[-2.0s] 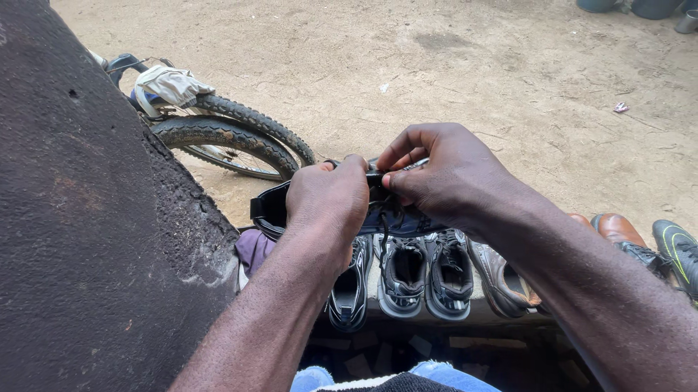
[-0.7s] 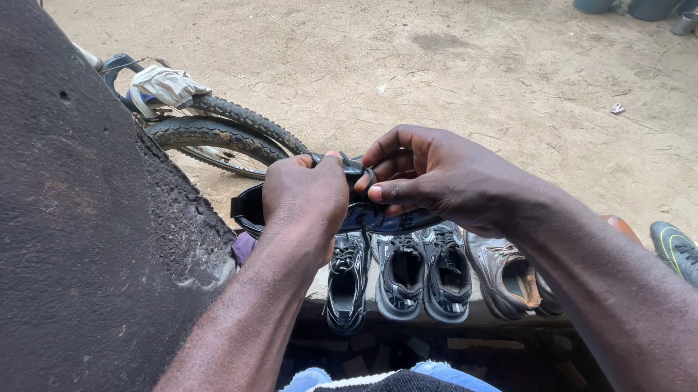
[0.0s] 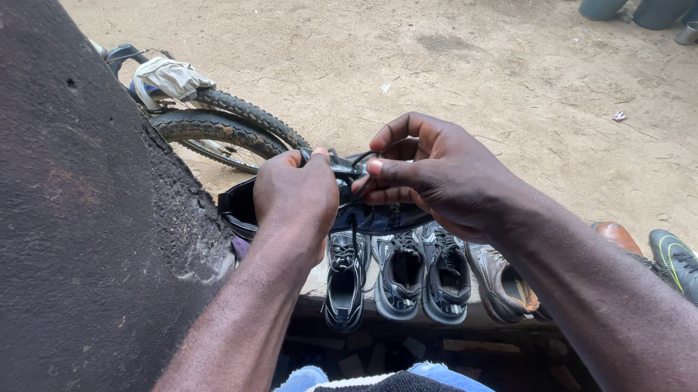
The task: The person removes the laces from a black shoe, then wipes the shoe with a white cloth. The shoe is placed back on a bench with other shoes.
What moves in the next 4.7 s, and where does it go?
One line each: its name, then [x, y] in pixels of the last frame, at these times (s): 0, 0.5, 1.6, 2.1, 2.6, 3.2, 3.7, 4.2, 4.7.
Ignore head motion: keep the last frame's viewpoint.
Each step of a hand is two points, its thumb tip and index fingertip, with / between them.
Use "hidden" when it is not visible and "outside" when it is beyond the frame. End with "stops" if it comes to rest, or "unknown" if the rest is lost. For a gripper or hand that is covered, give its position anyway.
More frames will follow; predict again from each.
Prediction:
black leather dress shoe: [345, 200] [349, 206] [336, 197] [341, 200] [329, 195] [332, 188] [339, 193] [344, 204] [348, 207]
black shoelace: [362, 183] [370, 177] [361, 199] [359, 193] [360, 182] [356, 188] [364, 151] [359, 207] [365, 180]
left hand: [319, 152]/[329, 175] [320, 160]/[332, 177] [301, 154]/[301, 161] [307, 157]/[306, 165] [287, 161]/[286, 168] [293, 151]/[286, 161] [305, 158]/[305, 163] [322, 161]/[323, 174] [326, 165]/[332, 179]
right hand: [374, 167]/[372, 154] [383, 159]/[375, 152] [366, 205]/[387, 202] [347, 200]/[361, 192] [370, 157]/[378, 186] [366, 192]/[379, 188] [401, 133]/[391, 101] [366, 210]/[371, 203] [375, 181]/[365, 154]

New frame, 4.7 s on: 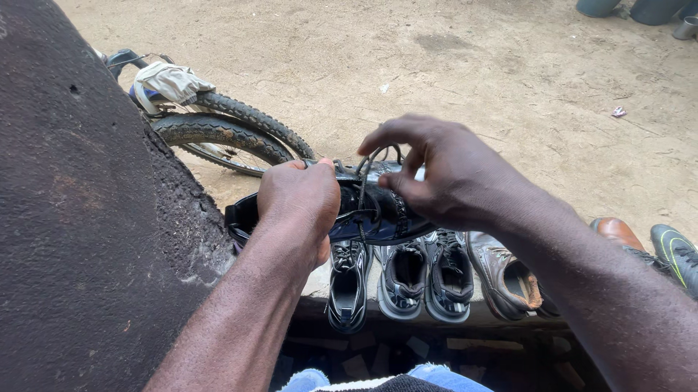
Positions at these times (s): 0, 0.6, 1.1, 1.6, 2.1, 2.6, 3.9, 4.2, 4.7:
black leather dress shoe: [349, 207] [350, 198] [345, 198] [337, 191] [323, 182] [323, 180] [358, 178] [339, 188] [329, 183]
black shoelace: [365, 180] [386, 143] [360, 185] [356, 188] [334, 169] [334, 172] [394, 200] [381, 213] [378, 210]
left hand: [327, 166]/[332, 180] [329, 159]/[338, 170] [330, 152]/[333, 169] [316, 151]/[314, 165] [309, 140]/[304, 164] [301, 139]/[306, 162] [342, 131]/[335, 159] [316, 141]/[318, 159] [303, 134]/[304, 146]
right hand: [375, 180]/[366, 154] [416, 128]/[420, 131] [355, 193]/[376, 194] [354, 191]/[374, 194] [332, 173]/[348, 182] [339, 176]/[348, 177] [362, 156]/[381, 165] [354, 176]/[368, 183] [350, 179]/[363, 183]

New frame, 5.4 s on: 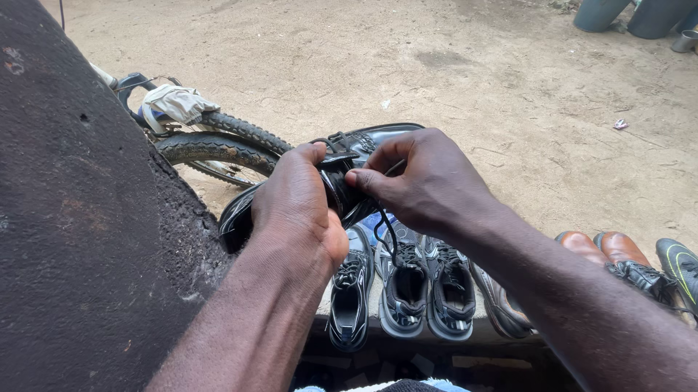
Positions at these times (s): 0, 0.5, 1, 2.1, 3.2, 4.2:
black leather dress shoe: [337, 189] [341, 189] [345, 192] [354, 196] [362, 222] [345, 231]
black shoelace: [382, 216] [379, 223] [377, 227] [374, 217] [397, 165] [359, 191]
left hand: [315, 148]/[315, 164] [318, 149]/[312, 172] [323, 151]/[319, 173] [345, 160]/[343, 173] [345, 186]/[337, 208] [326, 189]/[314, 212]
right hand: [351, 183]/[366, 188] [365, 183]/[370, 175] [365, 177]/[372, 181] [373, 141]/[373, 157] [423, 125]/[423, 123] [369, 165]/[376, 177]

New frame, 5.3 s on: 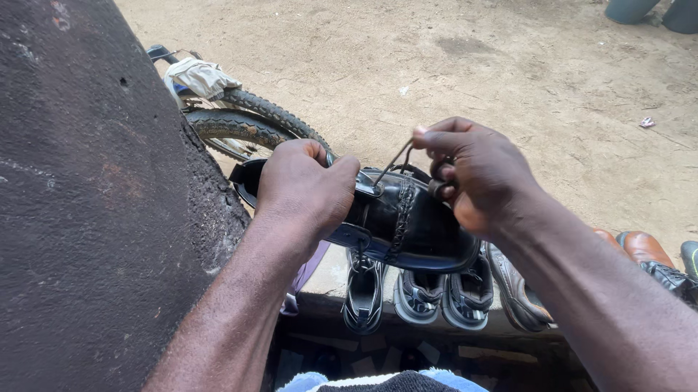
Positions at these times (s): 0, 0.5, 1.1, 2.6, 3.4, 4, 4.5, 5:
black leather dress shoe: [364, 216] [364, 216] [361, 209] [360, 223] [357, 202] [366, 216] [351, 209] [363, 250]
black shoelace: [398, 158] [428, 147] [397, 167] [392, 167] [375, 164] [387, 174] [380, 207] [390, 196]
left hand: [349, 173]/[337, 193] [351, 180]/[342, 196] [354, 175]/[345, 188] [360, 179]/[355, 194] [334, 165]/[327, 175] [355, 168]/[348, 192] [330, 171]/[333, 187] [342, 178]/[336, 211]
right hand: [409, 133]/[414, 146] [466, 99]/[458, 115] [411, 133]/[403, 147] [398, 125]/[394, 134] [375, 192]/[390, 191] [392, 163]/[397, 175] [392, 194]/[398, 216] [411, 164]/[404, 172]

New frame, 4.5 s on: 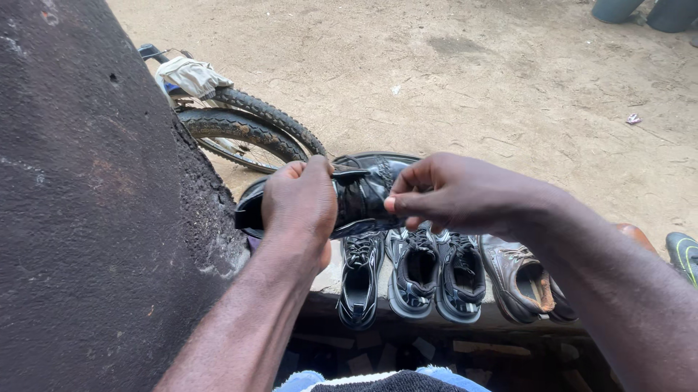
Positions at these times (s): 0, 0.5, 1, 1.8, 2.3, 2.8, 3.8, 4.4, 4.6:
black leather dress shoe: [349, 200] [361, 239] [351, 224] [336, 220] [296, 214] [316, 220] [320, 237] stops
black shoelace: [376, 201] [385, 191] [367, 193] [403, 180] [389, 204] [373, 220] [343, 235] [384, 175] [396, 194]
left hand: [326, 166]/[329, 182] [338, 173]/[333, 205] [338, 169]/[323, 197] [289, 196]/[293, 206] [261, 223]/[275, 213] [300, 241]/[306, 229] [286, 240]/[268, 233] [333, 200]/[326, 231] [328, 161]/[321, 183]
right hand: [388, 188]/[394, 210] [406, 159]/[399, 167] [376, 174]/[380, 177] [420, 153]/[402, 141] [404, 171]/[393, 166] [375, 196]/[369, 201] [347, 206]/[340, 211] [456, 98]/[458, 85] [444, 139]/[450, 118]

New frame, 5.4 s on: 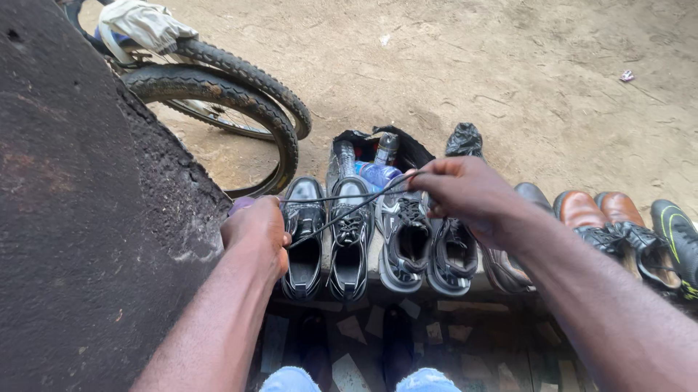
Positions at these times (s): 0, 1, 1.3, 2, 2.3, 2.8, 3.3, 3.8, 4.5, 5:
black shoelace: [349, 201] [398, 200] [393, 214] hidden hidden hidden hidden hidden hidden hidden
left hand: [274, 206]/[274, 211] [351, 258]/[355, 251] [357, 256]/[357, 258] [480, 193]/[476, 198] [618, 222]/[604, 223] outside outside outside outside outside
right hand: [408, 182]/[407, 191] [442, 179]/[443, 173] [441, 230]/[454, 210] [567, 216]/[546, 220] outside outside outside outside outside outside

